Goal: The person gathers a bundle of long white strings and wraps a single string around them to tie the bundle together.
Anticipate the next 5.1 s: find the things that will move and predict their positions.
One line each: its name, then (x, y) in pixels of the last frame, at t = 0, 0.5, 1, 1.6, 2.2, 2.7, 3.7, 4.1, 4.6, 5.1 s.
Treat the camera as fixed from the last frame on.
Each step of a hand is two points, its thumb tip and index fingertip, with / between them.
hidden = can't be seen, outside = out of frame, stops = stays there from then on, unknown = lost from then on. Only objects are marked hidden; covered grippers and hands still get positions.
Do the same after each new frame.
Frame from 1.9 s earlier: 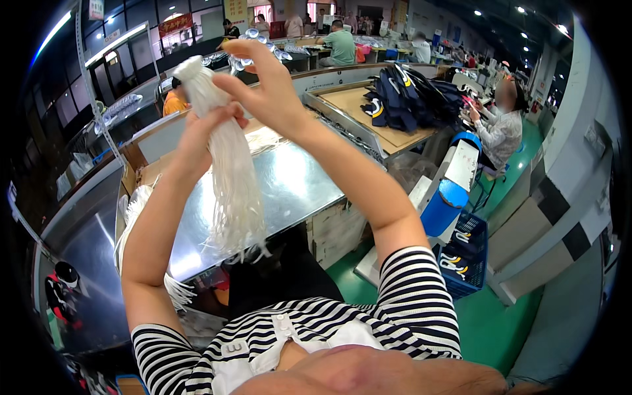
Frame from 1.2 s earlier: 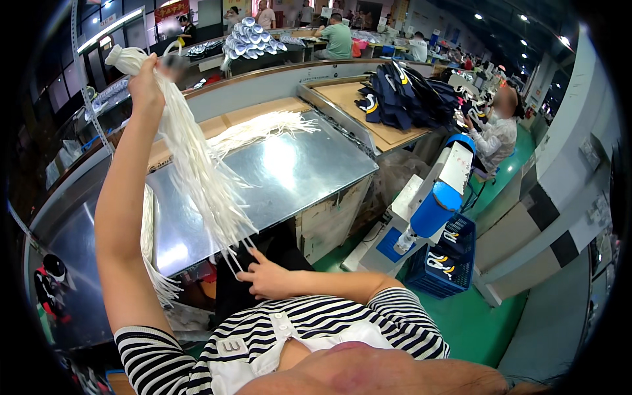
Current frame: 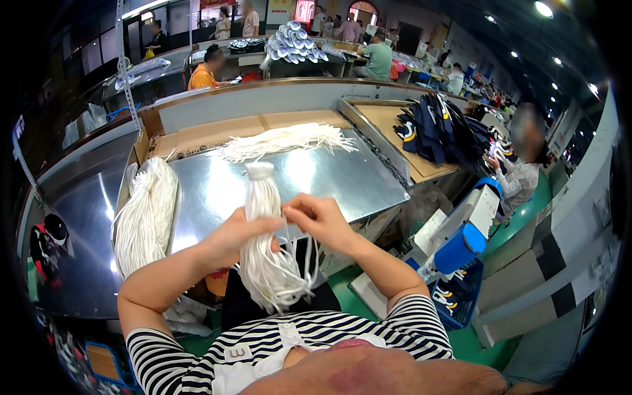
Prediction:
bundle of long white strings: (265, 237) (238, 263) (254, 265) (266, 255) (237, 190) (219, 156) (263, 135) (250, 167) (264, 151) (234, 147)
thin rubber band: (260, 175) (242, 234) (260, 243) (270, 226) (212, 141) (145, 54) (217, 27) (210, 31) (227, 55) (149, 40)
left hand: (279, 222)/(285, 212) (250, 277)/(263, 256) (263, 276)/(267, 264) (275, 266)/(279, 258) (254, 174)/(259, 157) (187, 60)/(187, 68) (261, 54)/(258, 60) (261, 63)/(265, 65) (283, 86)/(280, 88) (212, 51)/(216, 60)
right hand: (288, 212)/(288, 214) (329, 256)/(326, 259) (308, 236)/(302, 228) (298, 249)/(289, 245) (267, 256)/(261, 231) (305, 296)/(302, 284) (314, 252)/(318, 236) (258, 261)/(262, 239) (324, 210)/(334, 193) (291, 267)/(289, 249)

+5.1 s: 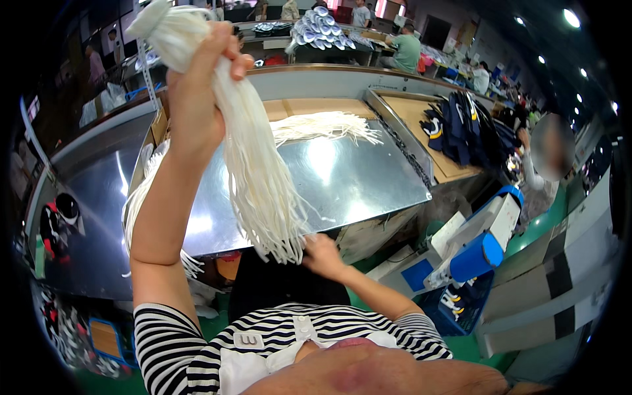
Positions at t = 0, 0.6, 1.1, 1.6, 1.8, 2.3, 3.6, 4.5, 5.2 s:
bundle of long white strings: (247, 138) (231, 183) (275, 190) (261, 229) (295, 233) (264, 193) (206, 182) (279, 269) (289, 282)
thin rubber band: (151, 20) hidden hidden hidden hidden (209, 104) (106, 83) (282, 238) (295, 274)
left hand: (224, 30)/(228, 41) (218, 58)/(226, 67) (291, 199)/(273, 158) (222, 220)/(271, 154) (258, 242)/(310, 181) (252, 137)/(250, 139) (144, 90)/(153, 89) (295, 255)/(292, 257) (316, 296)/(312, 296)
right hand: (302, 259)/(301, 241) (294, 281)/(291, 275) (289, 190)/(291, 149) (269, 226)/(239, 200) (298, 223)/(267, 195) (289, 222)/(294, 189) (286, 303)/(278, 290) (293, 240)/(290, 231) (306, 271)/(305, 266)

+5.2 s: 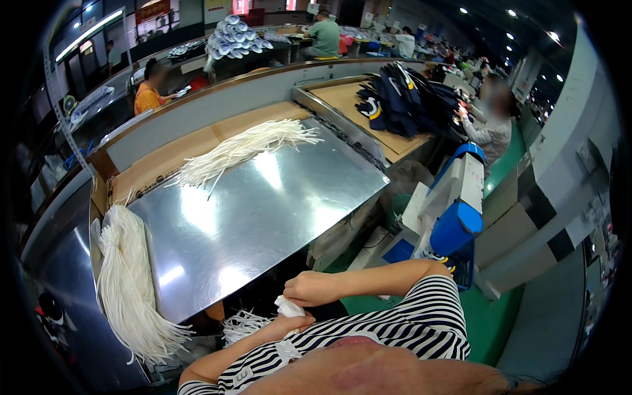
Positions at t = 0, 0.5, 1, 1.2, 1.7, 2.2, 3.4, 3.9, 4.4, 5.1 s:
bundle of long white strings: (281, 316) (287, 310) (292, 315) (293, 313) (294, 311) (285, 311) (265, 305) (268, 307) (284, 303) (263, 285)
thin rubber band: (284, 304) (287, 294) (295, 304) (294, 294) (289, 180) stops
left hand: (313, 318)/(310, 320) (314, 311)/(310, 315) (320, 321)/(316, 319) (312, 324)/(313, 322) (317, 316)/(314, 320) (308, 314)/(307, 314) (282, 298)/(280, 301) (279, 303)/(279, 309) (293, 312)/(303, 303) (249, 280)/(244, 271)
right hand: (295, 301)/(291, 296) (301, 296)/(292, 290) (305, 304)/(301, 301) (303, 296)/(298, 293) (304, 206)/(306, 209) (296, 239)/(296, 226) (297, 266)/(285, 252) (266, 282)/(241, 282) (276, 290)/(275, 299) (304, 263)/(281, 251)

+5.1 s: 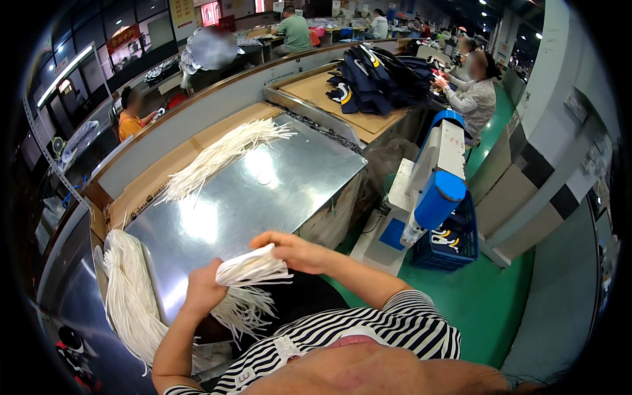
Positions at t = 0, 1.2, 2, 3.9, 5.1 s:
bundle of long white strings: (242, 281) (215, 283) (229, 279) (234, 286) (204, 278)
left hand: (232, 279)/(226, 271) (203, 259)/(196, 256) (212, 267)/(203, 261) (219, 262)/(205, 261) (187, 254)/(185, 245)
right hand: (271, 254)/(252, 246) (228, 316)/(227, 322) (240, 275)/(235, 262) (251, 277)/(244, 276) (260, 271)/(251, 263)

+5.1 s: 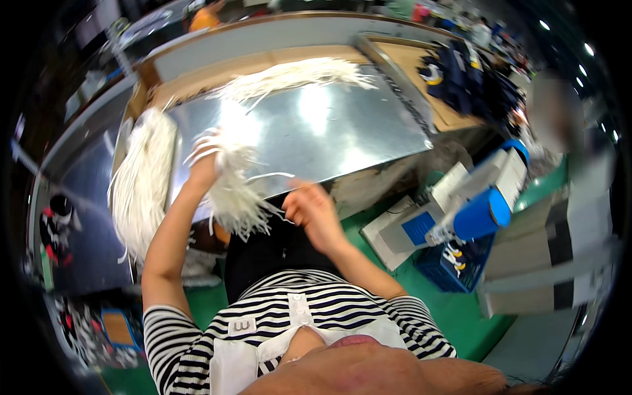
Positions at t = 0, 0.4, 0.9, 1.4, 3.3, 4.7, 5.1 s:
bundle of long white strings: (232, 183) (256, 186) (237, 175) (238, 181) (246, 196) (251, 190) (251, 189)
left hand: (226, 151)/(227, 142) (254, 171)/(249, 167) (243, 157)/(243, 157) (240, 161)/(236, 157) (250, 181)/(251, 170) (250, 174)/(254, 167) (243, 171)/(257, 165)
right hand: (297, 197)/(290, 186) (296, 164)/(285, 161) (262, 242)/(265, 255) (307, 188)/(304, 177) (287, 198)/(280, 197) (295, 161)/(294, 160) (291, 161)/(287, 157)

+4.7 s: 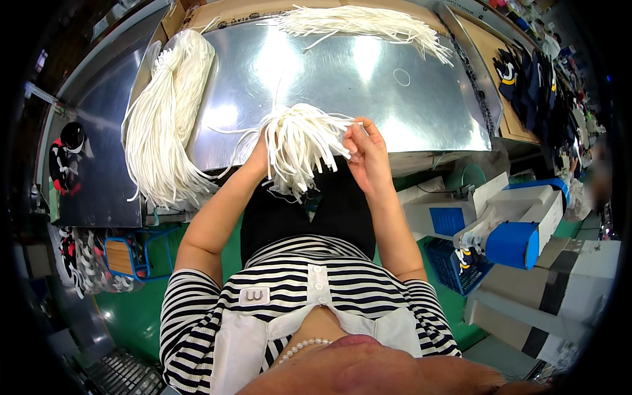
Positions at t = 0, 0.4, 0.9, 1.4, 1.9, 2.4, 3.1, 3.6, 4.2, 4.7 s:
bundle of long white strings: (296, 146) (298, 148) (307, 152) (299, 154) (304, 160) (302, 156) (299, 151) (300, 148) (296, 138) (293, 133)
left hand: (297, 126)/(302, 117) (294, 125)/(310, 120) (305, 138)/(319, 128) (293, 128)/(313, 129) (292, 139)/(316, 135) (290, 127)/(309, 124) (287, 118)/(301, 116) (296, 116)/(307, 119) (287, 108)/(299, 106) (283, 107)/(293, 105)
right hand: (359, 128)/(357, 125) (354, 126)/(348, 118) (354, 127)/(353, 123) (346, 138)/(341, 143) (374, 116)/(371, 120) (339, 138)/(335, 134) (316, 160)/(320, 147) (335, 141)/(331, 138) (310, 173)/(312, 149) (302, 168)/(308, 151)

